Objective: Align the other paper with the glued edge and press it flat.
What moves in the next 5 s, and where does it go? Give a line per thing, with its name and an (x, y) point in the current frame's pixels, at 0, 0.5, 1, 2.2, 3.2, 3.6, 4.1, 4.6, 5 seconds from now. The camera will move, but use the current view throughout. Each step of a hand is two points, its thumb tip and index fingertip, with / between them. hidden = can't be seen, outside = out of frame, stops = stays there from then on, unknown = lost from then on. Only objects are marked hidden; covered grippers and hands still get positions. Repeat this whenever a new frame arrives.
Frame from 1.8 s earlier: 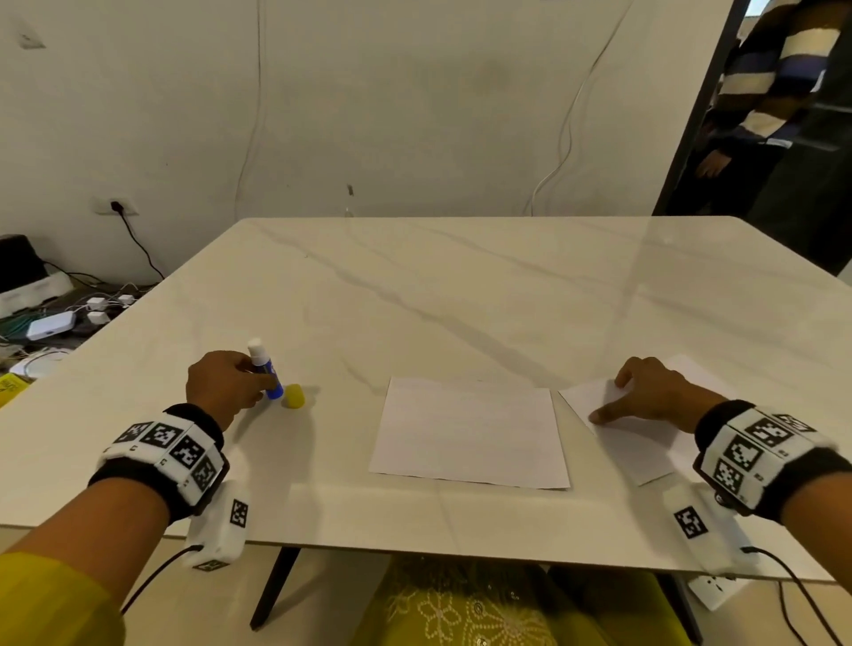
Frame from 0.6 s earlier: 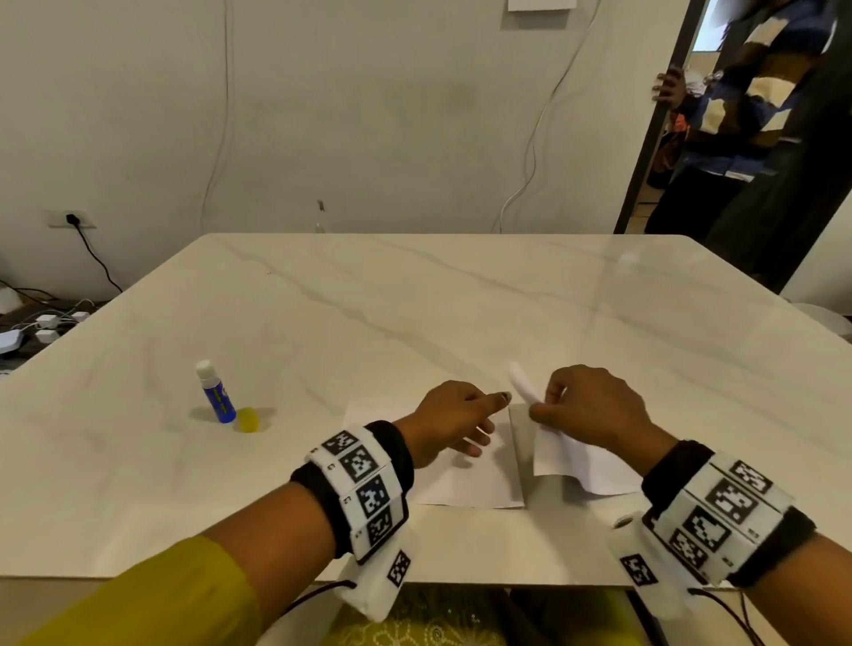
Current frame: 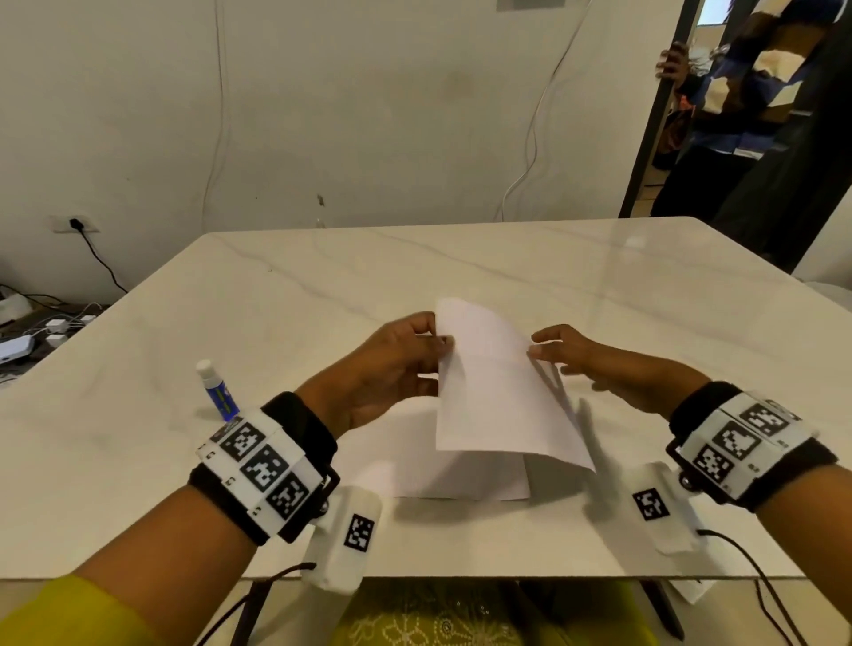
white paper sheet: (503, 389) (417, 366) (427, 353) (434, 443) stops
left hand: (454, 345)/(467, 335) (375, 340)/(389, 324) (374, 323)/(386, 314) (355, 424)/(345, 424) (359, 429)/(347, 426) (358, 430)/(345, 426) (355, 429)/(342, 425) (354, 429)/(340, 415) (355, 430)/(343, 424)
right hand: (522, 350)/(525, 342) (507, 357)/(505, 356) (491, 358)/(478, 362) (521, 415)/(514, 407) (520, 420)/(521, 407) (520, 424)/(520, 408) (518, 427)/(516, 406) (516, 426)/(517, 399) (514, 420)/(505, 406)

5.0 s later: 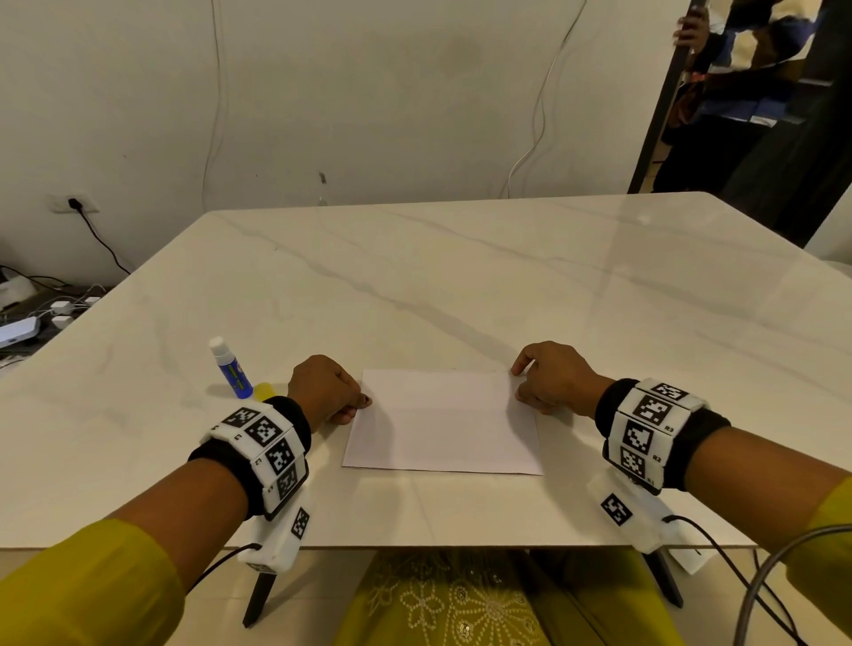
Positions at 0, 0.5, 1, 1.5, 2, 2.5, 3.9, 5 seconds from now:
left hand: (367, 406)/(355, 399) (363, 406)/(354, 392) (366, 401)/(359, 389) (370, 393)/(357, 382) (367, 388)/(361, 386) (373, 364)/(374, 366) (389, 375)/(386, 389) (388, 415)/(372, 428)
right hand: (525, 396)/(517, 382) (511, 395)/(518, 380) (515, 387)/(512, 370) (512, 385)/(514, 372) (491, 371)/(498, 359) (409, 355)/(414, 361) (386, 345)/(392, 352) (396, 339)/(403, 349)

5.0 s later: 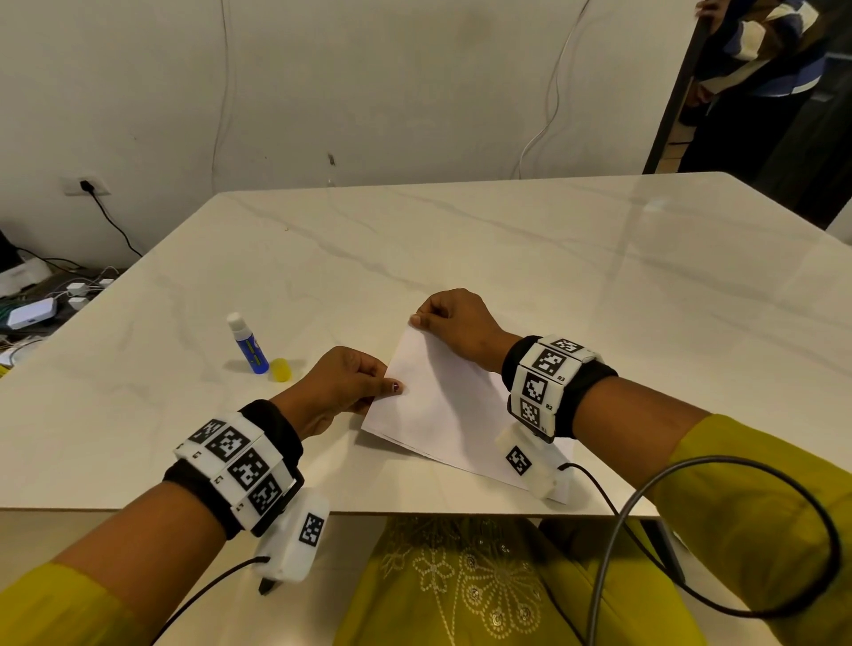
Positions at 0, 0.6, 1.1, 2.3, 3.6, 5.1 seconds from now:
white paper sheet: (450, 406) (450, 404) (443, 404) (443, 370) hidden (456, 378)
left hand: (403, 389)/(388, 400) (389, 374)/(387, 378) (399, 334)/(390, 323) (362, 308)/(351, 298) (402, 347)/(410, 341) (413, 412)/(422, 410)
right hand: (411, 316)/(417, 327) (436, 339)/(445, 348) (425, 339)/(428, 342) (504, 315)/(508, 322) (492, 350)/(499, 355) (474, 412)/(478, 401)

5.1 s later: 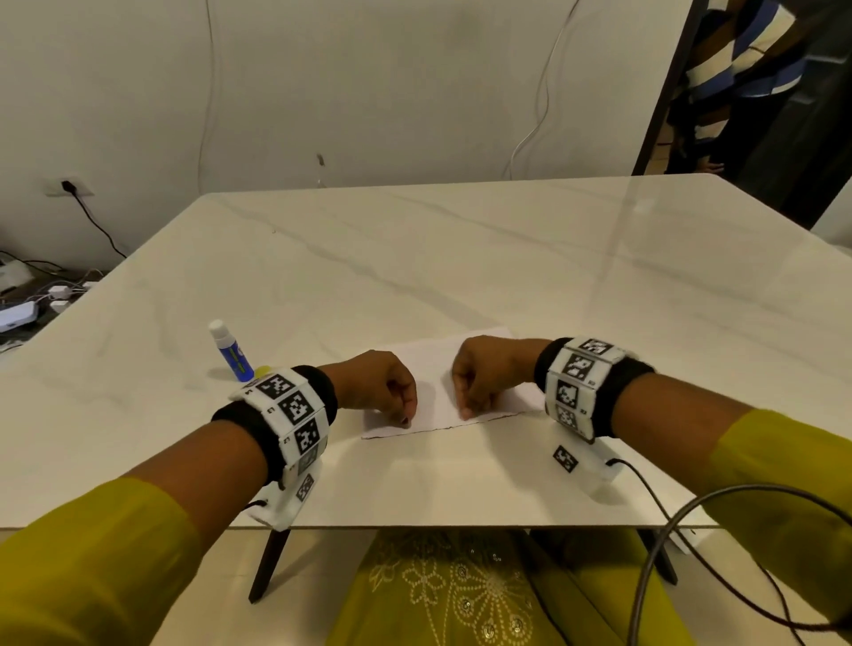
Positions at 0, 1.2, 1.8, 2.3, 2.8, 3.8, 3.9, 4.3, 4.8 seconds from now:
white paper sheet: (446, 385) (445, 383) (448, 382) (447, 382) (464, 400) (478, 409) (478, 410) (483, 410) (485, 407)
left hand: (403, 420)/(412, 419) (406, 424)/(417, 354) (388, 437)/(392, 345) (379, 444)/(388, 347) (402, 459)/(416, 362) (427, 448)/(439, 371) (428, 448)/(440, 372) (423, 469)/(435, 375) (417, 469)/(438, 376)
right hand: (465, 419)/(469, 408) (463, 405)/(467, 341) (500, 413)/(495, 335) (517, 421)/(499, 334) (497, 401)/(506, 351) (524, 362)/(528, 369) (508, 365)/(510, 372) (562, 433)/(565, 433) (540, 387)/(561, 388)

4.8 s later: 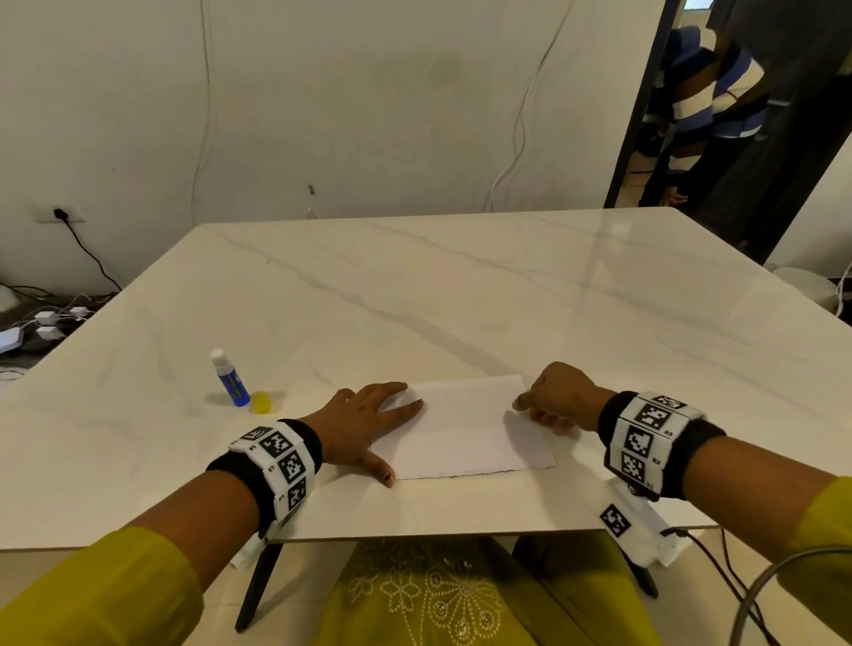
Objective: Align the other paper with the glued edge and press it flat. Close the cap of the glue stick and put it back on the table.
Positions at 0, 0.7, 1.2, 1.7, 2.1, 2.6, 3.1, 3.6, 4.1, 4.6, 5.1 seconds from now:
blue glue stick: (229, 377) (229, 377) (229, 377) (265, 336) (372, 342) (398, 341) (397, 345) (390, 352) (375, 358) (343, 363) (306, 374)
white paper sheet: (462, 426) (484, 386) stops
left hand: (400, 483)/(419, 398) (393, 406)/(389, 372) (245, 387)/(192, 355) (273, 347)/(264, 336) (375, 347)/(378, 336) (408, 343)/(394, 337) (410, 352)/(392, 349) (403, 357)/(386, 353) (392, 359)/(366, 362) (359, 356)/(333, 359) (327, 360)/(293, 370)
right hand: (511, 406)/(530, 407) (511, 411)/(506, 373) (355, 395)/(356, 377) (354, 376)/(349, 362) (373, 382)/(361, 374) (383, 381)/(388, 353) (382, 383)/(401, 342) (379, 388)/(392, 343) (352, 393)/(381, 353) (325, 399)/(350, 351) (292, 407)/(322, 366)

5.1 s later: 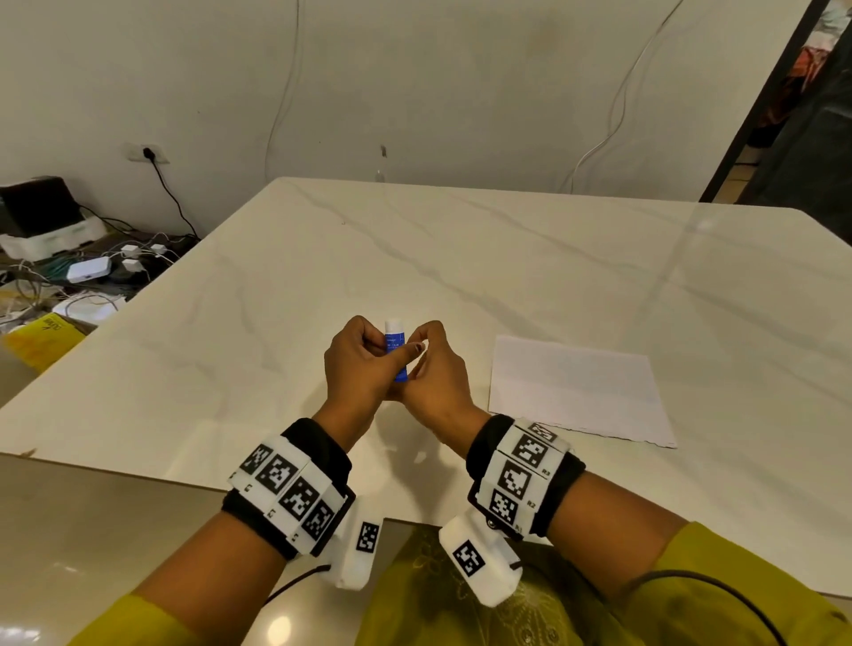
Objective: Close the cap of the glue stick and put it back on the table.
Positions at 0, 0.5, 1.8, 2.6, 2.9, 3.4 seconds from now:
blue glue stick: (395, 350) (356, 319) (335, 297) (441, 306) (452, 305) (503, 302)
yellow glue stick cap: hidden hidden (389, 299) (459, 291) (474, 290) (531, 287)
left hand: (418, 339)/(385, 345) (378, 313)/(343, 318) (344, 302)/(334, 287) (453, 311)/(444, 299) (466, 309)/(461, 298) (498, 311)/(472, 274)
right hand: (377, 382)/(410, 344) (343, 354)/(380, 312) (380, 309)/(383, 297) (449, 295)/(451, 278) (460, 289)/(473, 289) (501, 295)/(518, 303)

